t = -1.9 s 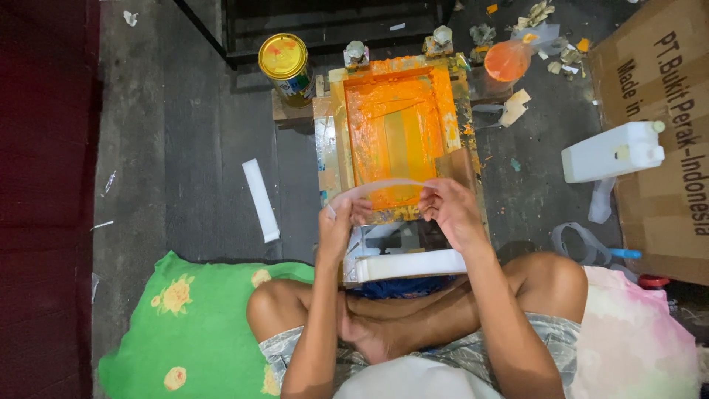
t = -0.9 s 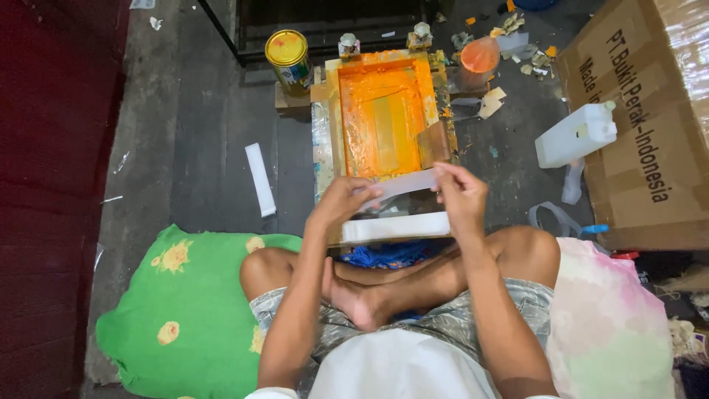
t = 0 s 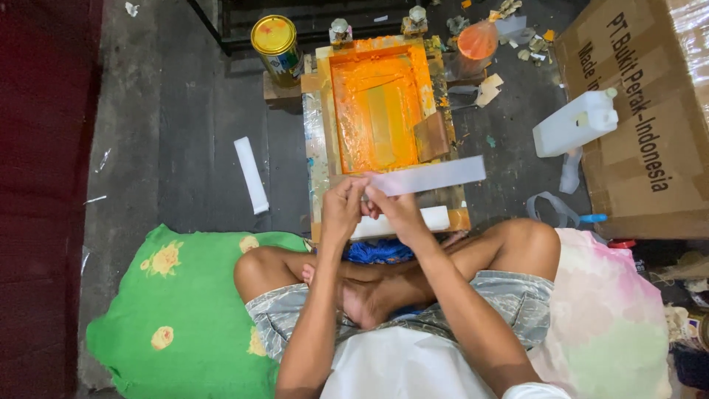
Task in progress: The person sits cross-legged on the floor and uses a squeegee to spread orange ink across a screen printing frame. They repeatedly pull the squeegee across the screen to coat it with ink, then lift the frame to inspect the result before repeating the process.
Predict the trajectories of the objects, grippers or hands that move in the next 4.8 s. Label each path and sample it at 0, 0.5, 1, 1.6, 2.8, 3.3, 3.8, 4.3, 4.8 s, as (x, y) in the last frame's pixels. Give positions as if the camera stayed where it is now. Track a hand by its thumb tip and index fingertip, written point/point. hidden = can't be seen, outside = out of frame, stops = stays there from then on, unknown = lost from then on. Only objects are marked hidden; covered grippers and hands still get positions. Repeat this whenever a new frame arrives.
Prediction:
translucent white plastic strip: (424, 176) (376, 183) (374, 179) (374, 163) (386, 185) (374, 174) (407, 196) (407, 195) (390, 142)
wooden screen printing frame with orange ink: (379, 111) (379, 111) (379, 111) (379, 111) (379, 111) (379, 111) (378, 109) (380, 105) (382, 72)
left hand: (364, 181)/(374, 185) (321, 185)/(328, 189) (364, 181)/(368, 214) (325, 184)/(342, 182) (376, 165)/(381, 170) (327, 161)/(335, 172) (345, 182)/(342, 178) (337, 182)/(327, 173) (319, 117)/(312, 113)
right hand: (362, 185)/(365, 191) (417, 174)/(415, 183) (416, 177)/(406, 170) (437, 167)/(426, 162) (377, 188)/(374, 193) (427, 190)/(424, 184) (469, 190)/(463, 182) (457, 198)/(441, 193) (409, 181)/(402, 173)

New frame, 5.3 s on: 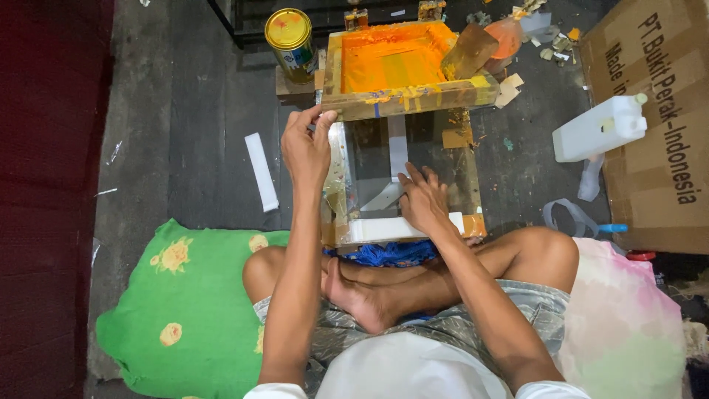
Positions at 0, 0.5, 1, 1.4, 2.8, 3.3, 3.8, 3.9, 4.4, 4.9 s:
wooden screen printing frame with orange ink: (399, 69) (398, 69) (397, 76) (397, 109) stops
wooden squeegee: (470, 52) (470, 52) (470, 52) (470, 52) (454, 137) (395, 75) (395, 124) (399, 140) (410, 161) (397, 88)
left hand: (332, 110)/(325, 105) (331, 111)/(323, 106) (337, 133)/(329, 127) (352, 188)/(341, 177) (362, 154)/(362, 146) (359, 116)/(361, 107) (352, 121)/(349, 110) (353, 128)/(351, 116) (357, 143)/(354, 130) (354, 118)/(350, 105)
right hand: (406, 199)/(400, 179) (407, 198)/(401, 179) (429, 193)/(415, 185) (441, 210)/(426, 203) (443, 152)/(456, 142) (401, 98)/(392, 89) (403, 144)/(391, 136) (406, 157)/(397, 150) (409, 172)/(406, 152) (403, 119)/(404, 100)

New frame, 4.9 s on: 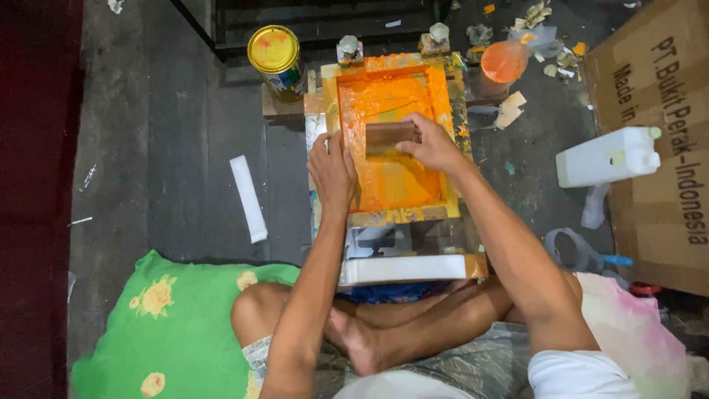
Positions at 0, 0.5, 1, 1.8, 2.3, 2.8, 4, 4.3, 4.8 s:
wooden squeegee: (392, 136) (392, 146) (402, 206) (394, 131) (395, 151) (400, 202) (391, 159) (396, 197) (395, 198)
left hand: (345, 149)/(340, 135) (338, 147)/(326, 139) (347, 181)/(330, 172) (340, 142)/(327, 135) (339, 143)/(326, 136) (373, 209)/(376, 184) (364, 163)/(366, 150) (368, 199)/(370, 182) (374, 202)/(368, 188)
right hand: (398, 149)/(399, 129) (396, 155)/(400, 139) (408, 210)/(406, 196) (399, 147)/(400, 127) (401, 161)/(400, 145) (409, 208)/(406, 189) (411, 159)/(402, 149) (410, 198)/(407, 178) (410, 205)/(411, 182)

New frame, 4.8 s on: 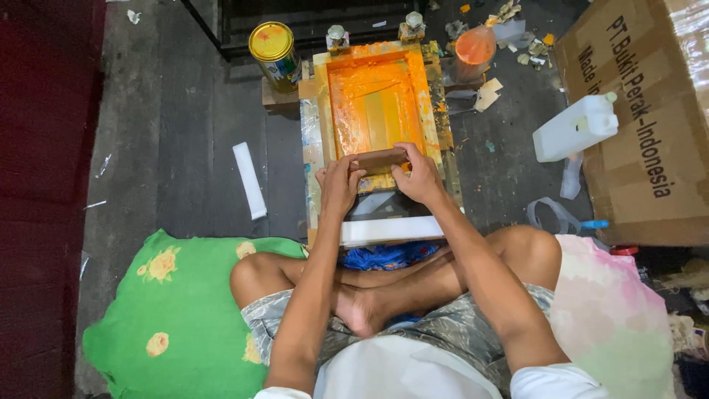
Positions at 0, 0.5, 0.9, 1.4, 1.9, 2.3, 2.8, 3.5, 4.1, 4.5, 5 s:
wooden squeegee: (380, 160) (377, 125) (372, 98) (378, 147) (380, 162) (380, 145) (372, 89) (377, 147) (381, 155) (376, 114) (375, 103)
left hand: (363, 171)/(358, 158) (359, 139)/(350, 115) (353, 107)/(356, 95) (356, 153)/(358, 137) (361, 170)/(358, 154) (359, 163)/(352, 137) (355, 109)/(352, 91) (352, 153)/(355, 141) (360, 172)/(355, 146) (357, 134)/(351, 111) (351, 112)/(354, 98)
right hand: (395, 167)/(394, 146) (392, 134)/(390, 115) (385, 99)/(385, 87) (396, 153)/(390, 135) (397, 173)/(392, 151) (396, 157)/(394, 123) (389, 96)/(387, 67) (397, 148)/(388, 136) (395, 167)/(394, 135) (391, 124)/(392, 89) (390, 101)/(387, 93)

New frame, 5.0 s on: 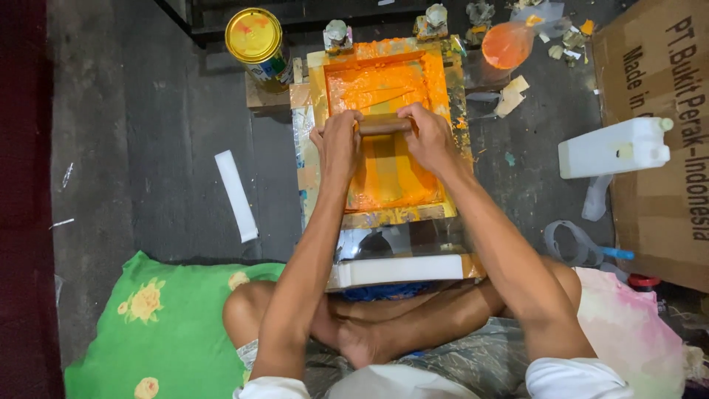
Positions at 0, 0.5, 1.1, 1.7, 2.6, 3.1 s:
wooden squeegee: (384, 126) (389, 193) (391, 195) (382, 118) (390, 205) (386, 179)
left hand: (354, 132)/(358, 118) (360, 197)/(363, 181) (368, 207)/(362, 180) (362, 131)/(359, 116) (361, 207)/(363, 190) (362, 193)/(355, 165)
right hand: (403, 125)/(400, 117) (410, 197)/(404, 188) (409, 214)/(409, 177) (403, 125)/(397, 96) (410, 208)/(403, 195) (406, 193)/(409, 157)

